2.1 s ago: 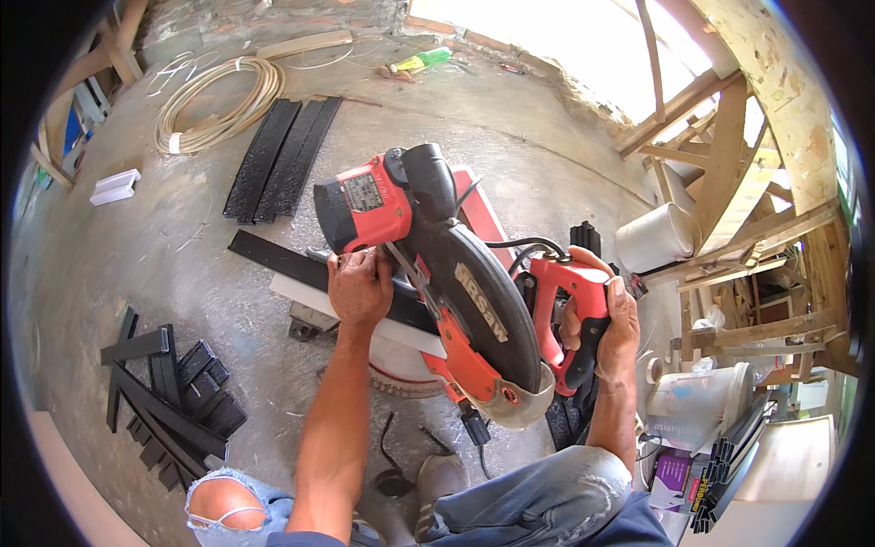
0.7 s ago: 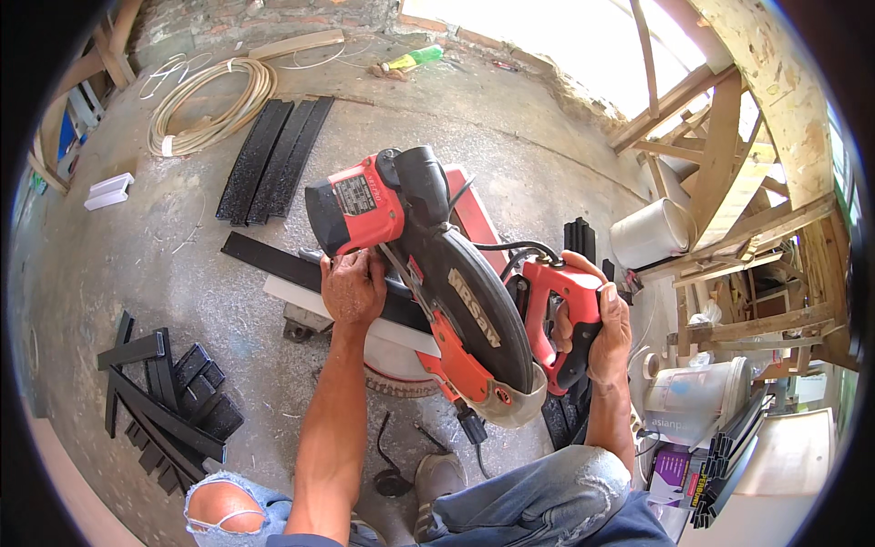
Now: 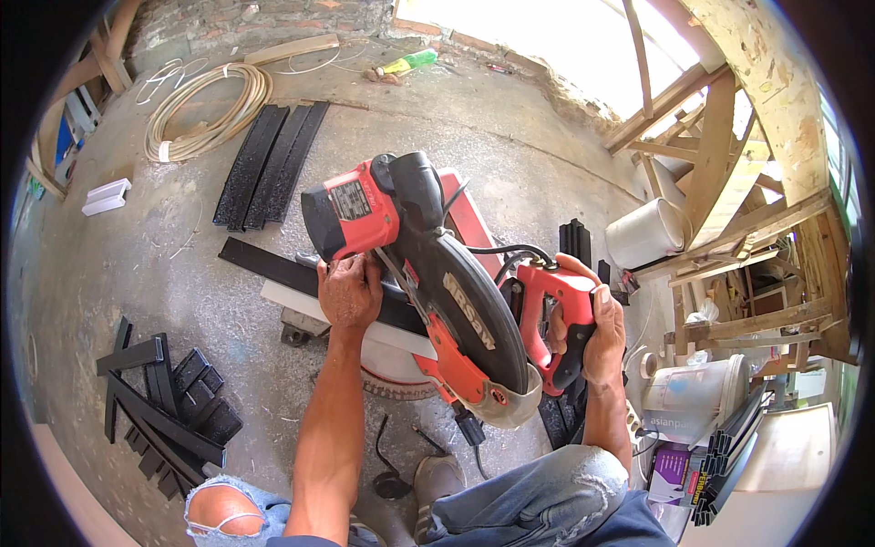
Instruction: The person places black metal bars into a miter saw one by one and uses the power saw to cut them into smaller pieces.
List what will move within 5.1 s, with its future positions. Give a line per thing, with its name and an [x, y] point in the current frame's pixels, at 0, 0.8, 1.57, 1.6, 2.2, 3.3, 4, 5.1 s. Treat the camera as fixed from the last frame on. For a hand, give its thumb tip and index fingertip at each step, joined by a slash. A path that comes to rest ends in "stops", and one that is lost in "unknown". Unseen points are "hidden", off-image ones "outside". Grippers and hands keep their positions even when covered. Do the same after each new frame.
red and black miter saw: [440, 287] [441, 289] [440, 288] [440, 289] [440, 290] [439, 292] [442, 286] [463, 265]
black metal bar: [310, 280] [310, 280] [310, 280] [310, 280] [311, 280] [308, 280] [306, 279] [334, 294]
left hand: [370, 256]/[367, 265] [371, 261]/[365, 259] [370, 256]/[366, 264] [370, 256]/[366, 264] [369, 256]/[365, 264] [369, 258]/[365, 260] [368, 258]/[363, 258] [332, 272]/[307, 246]
right hand: [609, 283]/[560, 260] [608, 287]/[559, 263] [608, 287]/[559, 263] [608, 287]/[559, 264] [606, 291]/[560, 264] [604, 297]/[557, 270] [600, 235]/[547, 230] [608, 167]/[586, 161]

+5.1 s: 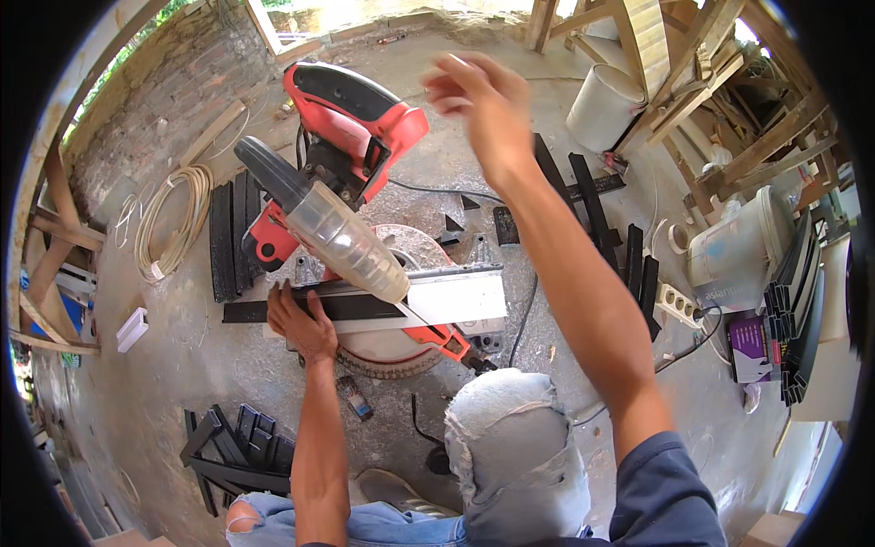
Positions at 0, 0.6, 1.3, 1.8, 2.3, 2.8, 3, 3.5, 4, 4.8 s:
black metal bar: [321, 308] [311, 305] [262, 306] [155, 307] [123, 314] [248, 282] [465, 192] [606, 231] [592, 225] [595, 227]
left hand: [310, 290]/[282, 281] [250, 309]/[253, 322] [197, 300]/[205, 300] [89, 292]/[94, 285] [92, 296]/[95, 297] [205, 271]/[149, 214] [246, 243]/[219, 151] [240, 339]/[243, 327] [219, 342]/[225, 336] [279, 405]/[276, 385]
right hand: [442, 64]/[428, 74] [396, 303]/[411, 296] [488, 235]/[496, 237] [329, 411]/[282, 295] [255, 408]/[200, 290] [400, 367]/[416, 278] [561, 310]/[589, 248] [606, 220]/[617, 222] [592, 214]/[604, 217] [625, 344]/[643, 342]

